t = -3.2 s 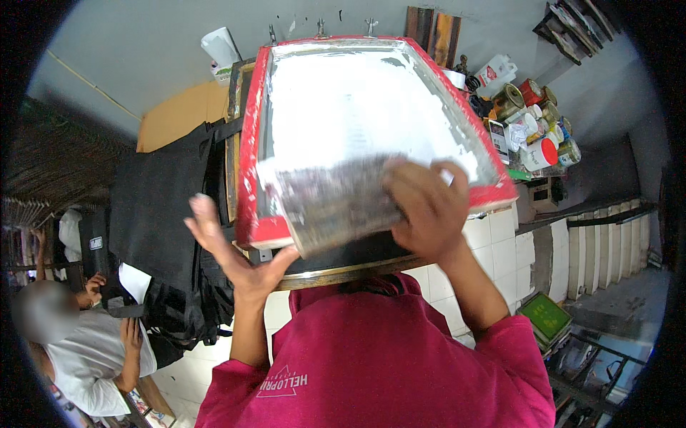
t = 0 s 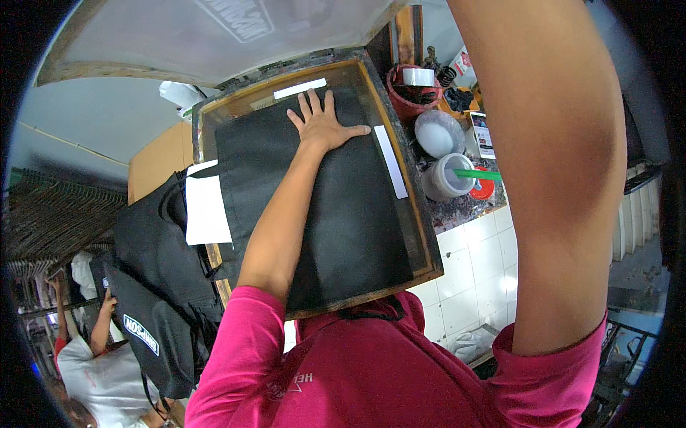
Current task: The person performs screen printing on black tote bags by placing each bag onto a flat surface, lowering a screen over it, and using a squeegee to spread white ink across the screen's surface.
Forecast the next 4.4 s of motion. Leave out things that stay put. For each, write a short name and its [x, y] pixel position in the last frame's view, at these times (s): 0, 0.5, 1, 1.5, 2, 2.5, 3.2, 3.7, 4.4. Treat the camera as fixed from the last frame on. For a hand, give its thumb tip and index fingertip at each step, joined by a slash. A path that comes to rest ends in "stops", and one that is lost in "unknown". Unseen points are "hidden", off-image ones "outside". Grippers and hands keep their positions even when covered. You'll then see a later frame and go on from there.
red-framed printing screen: hidden hidden [244, 38] [319, 162] [320, 161] [319, 163] [312, 171] stops
wooden squeegee: hidden hidden hidden [313, 238] [317, 261] [284, 145] [272, 113] [288, 173] [320, 261]
black tote bag: [316, 203] [315, 239] [315, 298] stops

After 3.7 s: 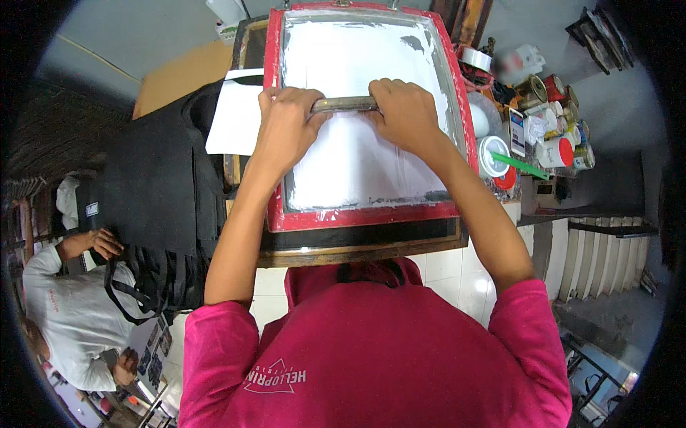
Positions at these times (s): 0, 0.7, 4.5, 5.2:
red-framed printing screen: [362, 116] [362, 116] outside outside
wooden squeegee: [345, 104] [356, 204] hidden hidden
left hand: [326, 114]/[320, 99] [323, 233]/[292, 185] [329, 150]/[306, 124] [330, 149]/[308, 125]
right hand: [374, 111]/[380, 99] [381, 212]/[377, 195] unknown

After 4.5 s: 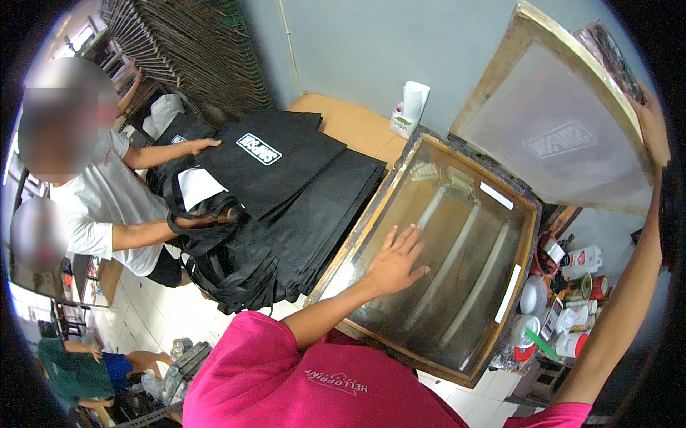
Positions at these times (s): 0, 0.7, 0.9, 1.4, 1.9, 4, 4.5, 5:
black tote bag: [316, 209] [316, 209] [316, 209] [310, 181] [316, 175] [434, 270] [433, 267] [426, 344]
left hand: [427, 269]/[423, 241] [428, 269]/[424, 242] [428, 269]/[424, 242] [358, 204]/[341, 176] [348, 204]/[333, 176] [506, 260]/[501, 208] [509, 257]/[503, 203] [513, 183]/[514, 180]

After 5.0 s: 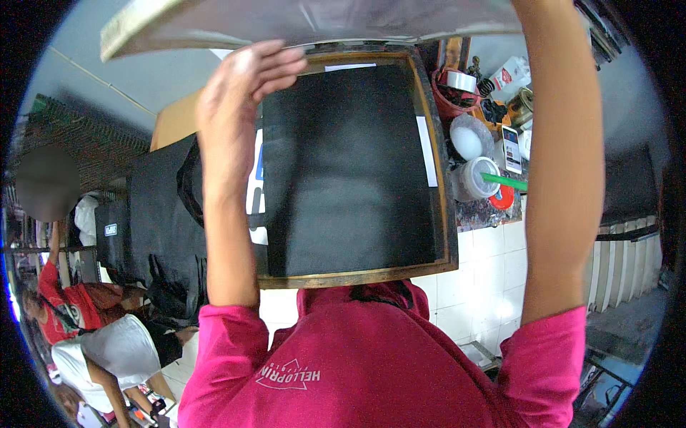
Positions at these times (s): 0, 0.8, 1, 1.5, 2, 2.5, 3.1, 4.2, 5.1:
red-framed printing screen: hidden [350, 142] [348, 143] [347, 143] [344, 145] [344, 145] [344, 145] outside outside
wooden squeegee: hidden [341, 217] [334, 207] [318, 70] [308, 90] [323, 144] [342, 229] hidden hidden
black tote bag: [345, 171] [345, 171] [345, 171] [345, 171] [345, 171] [345, 171] [345, 171] [335, 173] [169, 219]
left hand: [245, 58]/[278, 49] [303, 266]/[314, 255] [303, 267]/[314, 257] [296, 268]/[316, 260] [290, 102]/[281, 85] [304, 157]/[298, 144] [313, 259]/[294, 221] [272, 230]/[242, 219] [126, 282]/[120, 275]

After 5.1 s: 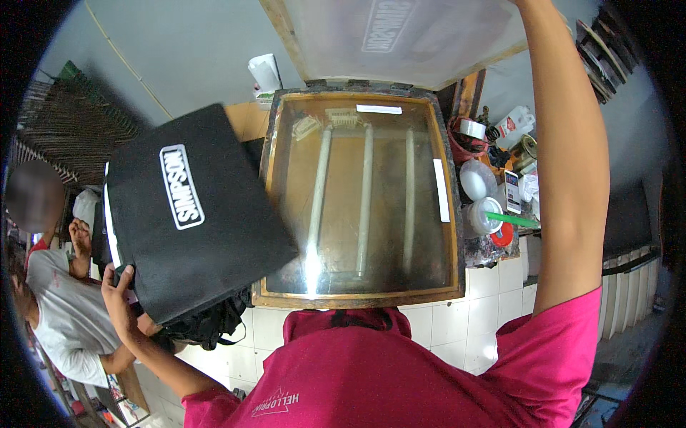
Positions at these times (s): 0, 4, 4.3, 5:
red-framed printing screen: [391, 30] hidden [361, 28] [375, 177]
black tote bag: hidden [365, 207] [375, 284] [375, 284]
left hand: [129, 266]/[124, 258] [425, 155]/[395, 112] [427, 100]/[403, 84] [328, 282]/[343, 281]

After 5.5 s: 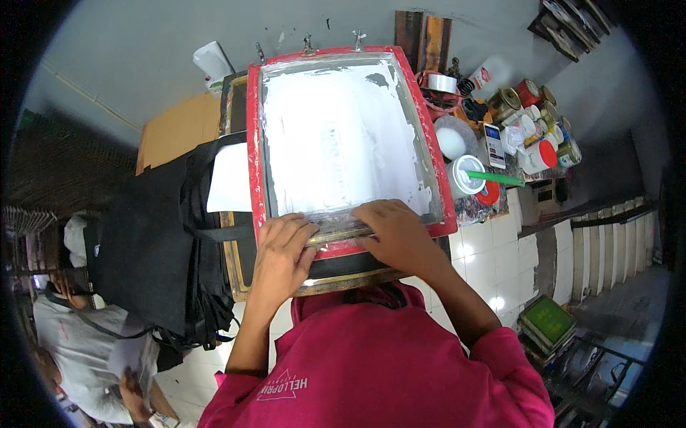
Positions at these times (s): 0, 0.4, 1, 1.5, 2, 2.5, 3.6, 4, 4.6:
left hand: [315, 251]/[314, 226] [316, 268]/[319, 248] [315, 270]/[317, 248] [317, 271]/[322, 246] [317, 271]/[321, 247] [318, 275]/[322, 248] [327, 271]/[321, 246] [323, 266]/[315, 241] [320, 264]/[311, 242]
right hand: [361, 236]/[360, 215] [457, 215]/[463, 202] [474, 203]/[475, 196] [357, 162]/[333, 164] [354, 167]/[339, 170] [354, 180]/[336, 184] [373, 177]/[356, 180] [365, 149]/[342, 148] [351, 134]/[336, 136]

